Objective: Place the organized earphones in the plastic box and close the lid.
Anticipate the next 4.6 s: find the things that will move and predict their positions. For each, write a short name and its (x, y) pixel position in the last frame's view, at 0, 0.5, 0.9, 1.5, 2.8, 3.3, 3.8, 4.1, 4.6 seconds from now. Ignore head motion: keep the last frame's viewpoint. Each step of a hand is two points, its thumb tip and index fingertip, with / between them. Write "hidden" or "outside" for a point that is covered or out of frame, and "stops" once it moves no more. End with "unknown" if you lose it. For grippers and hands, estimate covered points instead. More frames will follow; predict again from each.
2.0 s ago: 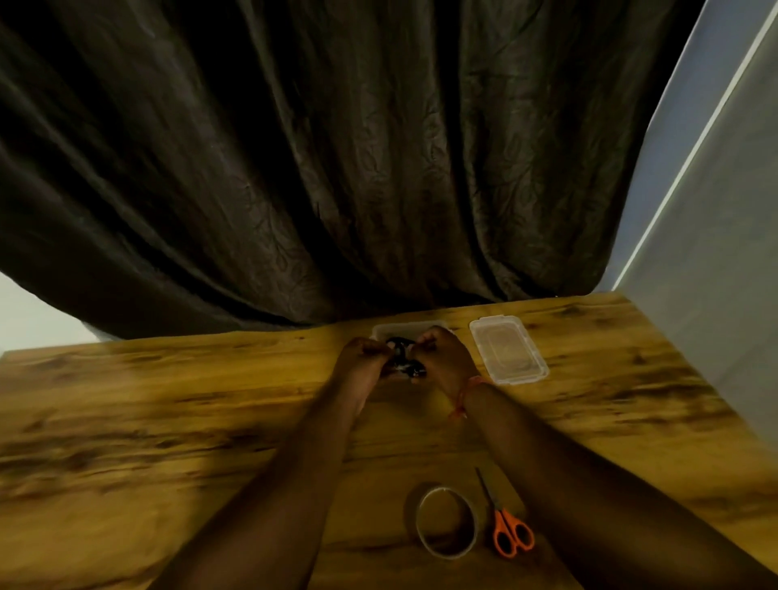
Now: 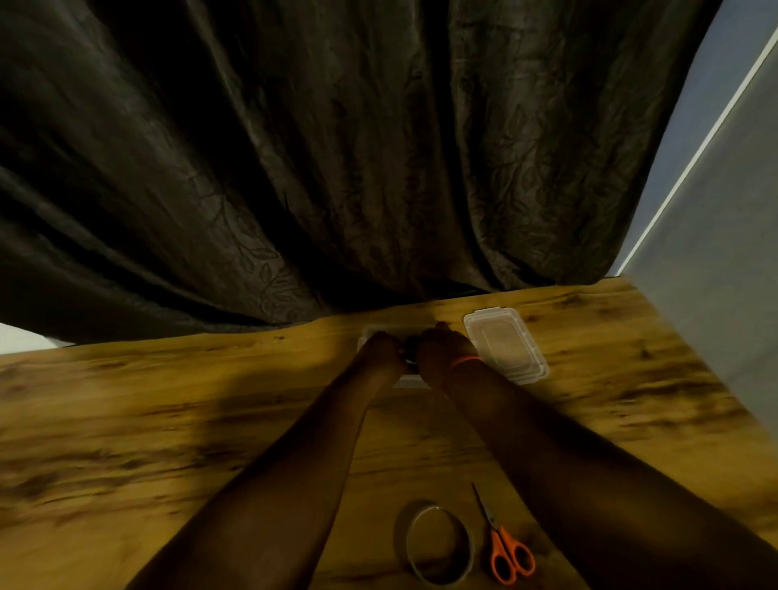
black coiled earphones with light markings: (412, 353) (378, 364) stops
clear plastic box: (405, 361) (405, 361) (405, 361) (380, 377) (353, 392) (353, 392) (353, 392) (353, 392) (358, 380)
clear plastic lid: (506, 344) (506, 344) (506, 344) (506, 344) (502, 351) (369, 330) (351, 353) (354, 358) (360, 362)
left hand: (403, 355)/(404, 352) (387, 350)/(397, 347) (347, 349)/(358, 346) (343, 402)/(347, 376) (271, 399)/(286, 399) (287, 370)/(276, 346) (301, 364)/(295, 349) (310, 373)/(303, 370) (318, 381)/(311, 378)
right hand: (417, 357)/(410, 342) (444, 348)/(431, 337) (473, 349)/(465, 336) (427, 378)/(413, 350) (493, 395)/(498, 358) (407, 355)/(408, 354) (406, 321)/(409, 323) (399, 345)/(398, 330) (391, 373)/(398, 337)

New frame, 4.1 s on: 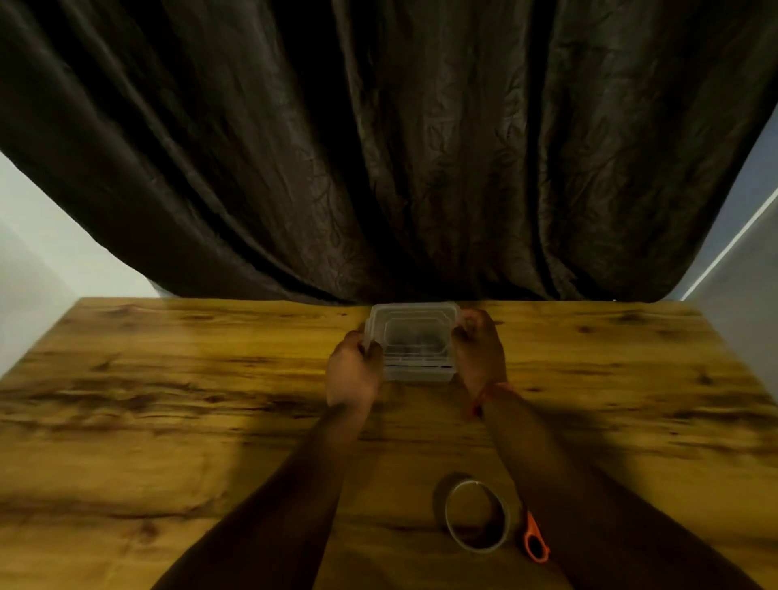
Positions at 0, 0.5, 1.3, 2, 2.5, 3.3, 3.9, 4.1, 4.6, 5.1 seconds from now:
roll of clear tape: (475, 515) (475, 515) (475, 515) (478, 519) (483, 508) (509, 436) (500, 379) (495, 366) (496, 353) (498, 359)
orange-handled scissors: (532, 532) (532, 532) (532, 532) (531, 520) (532, 516) (541, 413) (550, 384) (545, 376) (538, 367) (529, 369)
left hand: (374, 342)/(366, 340) (377, 353)/(370, 350) (383, 352)/(364, 339) (458, 535)/(468, 510) (461, 548)/(465, 541) (474, 492)/(495, 473) (494, 414)/(489, 416) (496, 396)/(494, 381) (507, 369)/(506, 352) (479, 393)/(493, 372)
right hand: (457, 329)/(457, 316) (444, 356)/(454, 325) (448, 354)/(458, 325) (529, 504)/(524, 469) (532, 547)/(527, 496) (543, 457)/(545, 424) (555, 405)/(551, 389) (551, 390)/(542, 376) (543, 385)/(538, 364) (530, 381)/(544, 349)

